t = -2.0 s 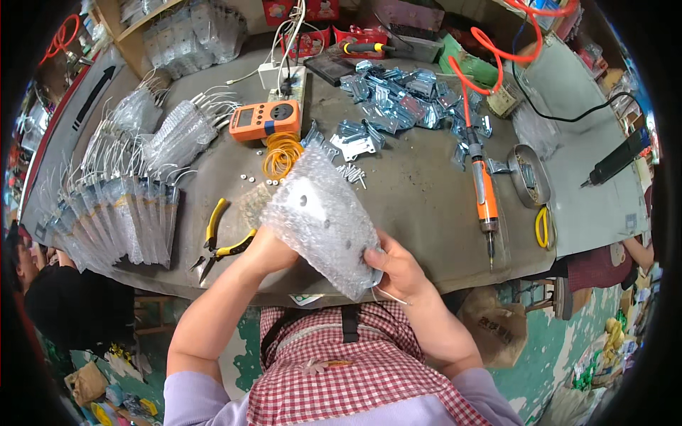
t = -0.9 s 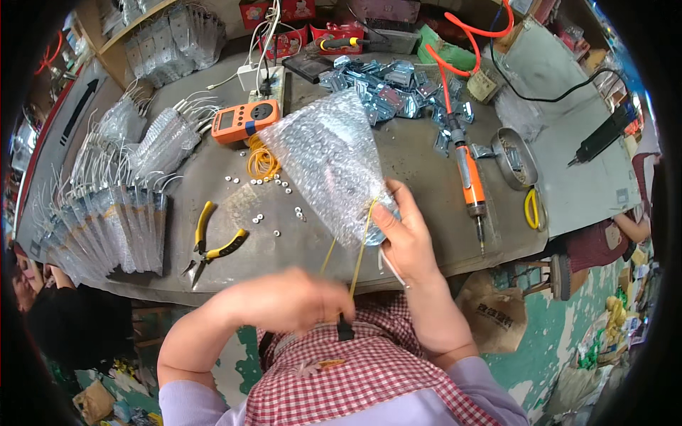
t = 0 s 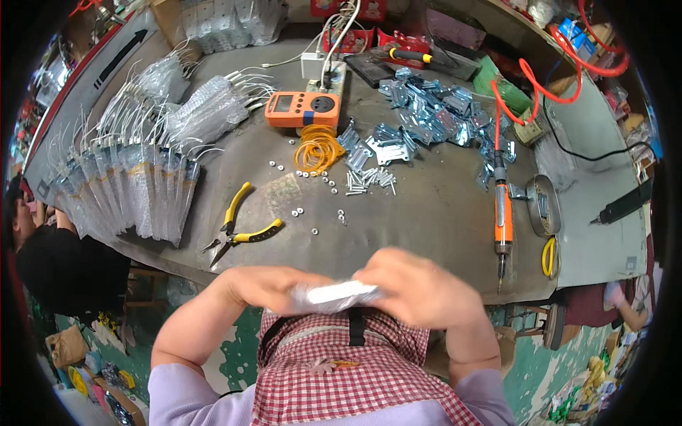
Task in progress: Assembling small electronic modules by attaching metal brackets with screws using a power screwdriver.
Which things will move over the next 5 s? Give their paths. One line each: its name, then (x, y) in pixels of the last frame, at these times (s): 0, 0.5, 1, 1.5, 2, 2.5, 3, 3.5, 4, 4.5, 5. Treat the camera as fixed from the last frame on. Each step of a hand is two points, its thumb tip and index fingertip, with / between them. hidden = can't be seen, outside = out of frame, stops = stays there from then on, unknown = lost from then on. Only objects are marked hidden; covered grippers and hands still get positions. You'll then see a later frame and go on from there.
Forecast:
bubble-wrapped module with white wires: (336, 295) (233, 202) (182, 177) (183, 202) stops
yellow rubber band: (287, 268) (213, 213) hidden hidden hidden hidden hidden hidden hidden hidden hidden
bubble-wrapped module with white wires: hidden hidden hidden (224, 102) (319, 285) (351, 294) (334, 294) (316, 281) (304, 271) (317, 280) (308, 267)
metal bracket: hidden hidden (403, 150) (406, 237) (417, 228) (367, 244) (347, 243) (325, 242) (299, 224) (322, 243) (303, 220)
small silver screw: hidden hidden hidden hidden hidden hidden hidden hidden (333, 226) (338, 245) hidden
left hand: (289, 313)/(339, 290) (222, 226)/(182, 185) (192, 149)/(169, 130) (240, 120)/(214, 89) (332, 298)/(337, 240) (360, 271)/(372, 263) (350, 273)/(361, 268) (312, 248)/(336, 257) (289, 231)/(319, 240) (310, 257)/(327, 252) (298, 232)/(313, 223)
right hand: (368, 302)/(359, 278) (346, 170)/(345, 134) (410, 155)/(410, 150) (419, 235)/(422, 222) (328, 293)/(323, 270) (384, 242)/(389, 234) (365, 239)/(367, 232) (355, 221)/(356, 213) (344, 227)/(342, 218) (334, 249)/(342, 241) (349, 200)/(351, 193)

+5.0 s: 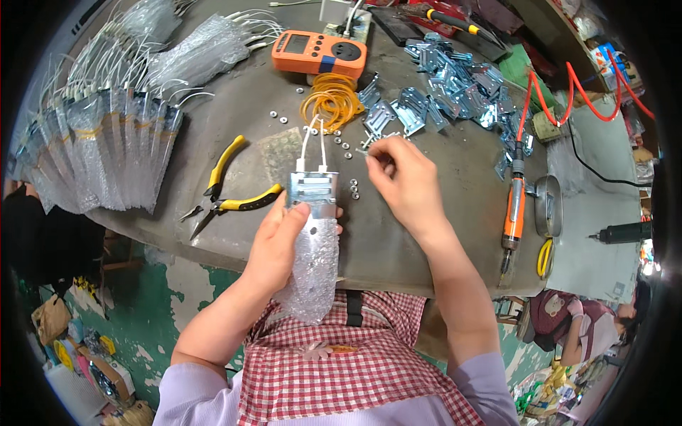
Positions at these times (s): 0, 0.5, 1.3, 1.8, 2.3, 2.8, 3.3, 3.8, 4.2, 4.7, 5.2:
bubble-wrapped module with white wires: (312, 245) (341, 262) (424, 242) (402, 276) (366, 285) (371, 287) (365, 286) stops
metal bracket: (313, 189) (344, 215) (430, 191) (411, 213) (397, 233) (396, 243) (389, 240) (387, 241) stops
metal bracket: hidden hidden (386, 147) (397, 217) (378, 226) (378, 235) (370, 232) (371, 233) (369, 235) (363, 239) (363, 239)
orange power screwdriver: (516, 210) (516, 210) (516, 210) (516, 210) (516, 210) (509, 239) (488, 265) (487, 267) (480, 263) (489, 268) (495, 268)
small silver screw: (362, 152) (346, 223) hidden hidden hidden hidden hidden hidden hidden hidden hidden
small silver nut: (325, 206) (325, 206) (325, 206) (325, 206) (325, 206) (325, 206) (325, 206) (325, 206) (325, 206) (336, 221) (346, 235)
left hand: (304, 202)/(322, 191) (358, 236)/(355, 202) (382, 157)/(402, 143) (399, 213)/(430, 189) (384, 244)/(372, 247) (381, 251)/(369, 257) (374, 249)/(363, 255) (378, 252)/(366, 254) (372, 257)/(363, 250) (307, 219)/(324, 203) (306, 224)/(327, 210)
right hand: (367, 168)/(371, 160) (356, 232)/(360, 212) (432, 251)/(440, 200) (419, 287)/(407, 223) (428, 267)/(453, 228) (501, 249)/(494, 222) (507, 267)/(499, 245) (505, 274)/(497, 247) (496, 267)/(486, 242) (504, 273)/(496, 248) (510, 276)/(505, 249)

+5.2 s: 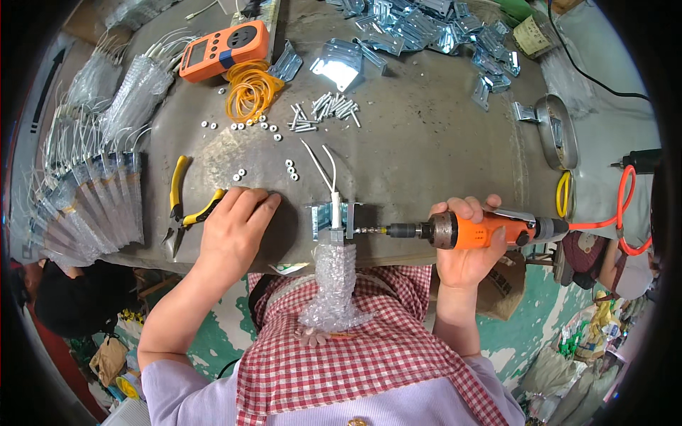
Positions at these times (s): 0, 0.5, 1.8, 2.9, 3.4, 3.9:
metal bracket: (351, 218) (351, 218) (345, 218) (336, 221) (327, 221) (326, 222)
metal bracket: (319, 218) (319, 218) (327, 216) (319, 220) (305, 221) (304, 222)
orange power screwdriver: (482, 229) (481, 228) (464, 231) stops
small silver nut: (297, 219) (313, 230) (326, 234) hidden hidden hidden
left hand: (262, 216)/(274, 199) (304, 237)/(307, 225) (322, 241)/(317, 232) (341, 266)/(310, 243) (329, 265)/(301, 246) (331, 266)/(303, 245)
right hand: (507, 235)/(497, 200) (507, 233)/(495, 198) (486, 231)/(473, 189) (488, 232)/(478, 196) (474, 232)/(470, 197) (474, 233)/(469, 198)

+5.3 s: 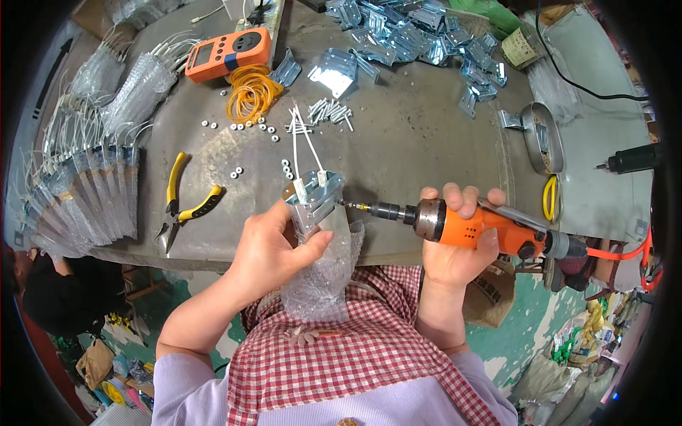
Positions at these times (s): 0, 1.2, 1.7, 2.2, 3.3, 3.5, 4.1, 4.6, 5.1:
bubble-wrapped module with white wires: (321, 250) (343, 197) (336, 198) (336, 198) (331, 199) (332, 201) (330, 199) (319, 196) (338, 136)
metal bracket: (325, 198) (344, 241) (333, 252) (333, 252) (327, 255) (327, 259) (318, 255) (309, 251) (371, 230)
metal bracket: (295, 202) (364, 241) (354, 252) (354, 252) (348, 254) (347, 258) (346, 257) hidden hidden
orange power screwdriver: (474, 227) (472, 228) (460, 234) (459, 230) (458, 230) (453, 231) (452, 223) (511, 157) (494, 147)
small silver nut: hidden (289, 178) (289, 176) hidden (327, 240) (326, 242) (324, 246) hidden hidden
left hand: (324, 237)/(307, 218) (329, 236)/(321, 226) (271, 181)/(286, 161) (275, 220)/(283, 203) (322, 249)/(319, 235) (336, 261)/(318, 245) (342, 259)/(316, 249) (303, 191)/(273, 147) (303, 243)/(305, 198)
right hand: (497, 242)/(498, 191) (493, 233)/(487, 199) (480, 235)/(472, 206) (479, 231)/(470, 201) (478, 231)/(467, 201) (471, 231)/(462, 205) (479, 217)/(463, 190) (452, 193)/(470, 172) (359, 232)/(399, 162)

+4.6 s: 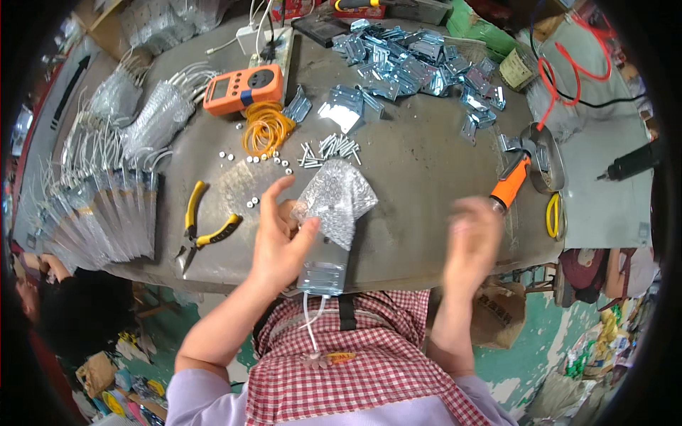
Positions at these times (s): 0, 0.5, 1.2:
bubble-wrapped module with white wires: (331, 226) (348, 170) (386, 207)
metal bracket: (322, 277) (379, 257) hidden
orange power screwdriver: (510, 181) (494, 173) (494, 173)
left hand: (316, 221)/(288, 180) (317, 269)/(318, 227) (272, 152)/(267, 147)
right hand: (455, 220)/(472, 199) (368, 258)/(405, 193) (420, 247)/(424, 217)

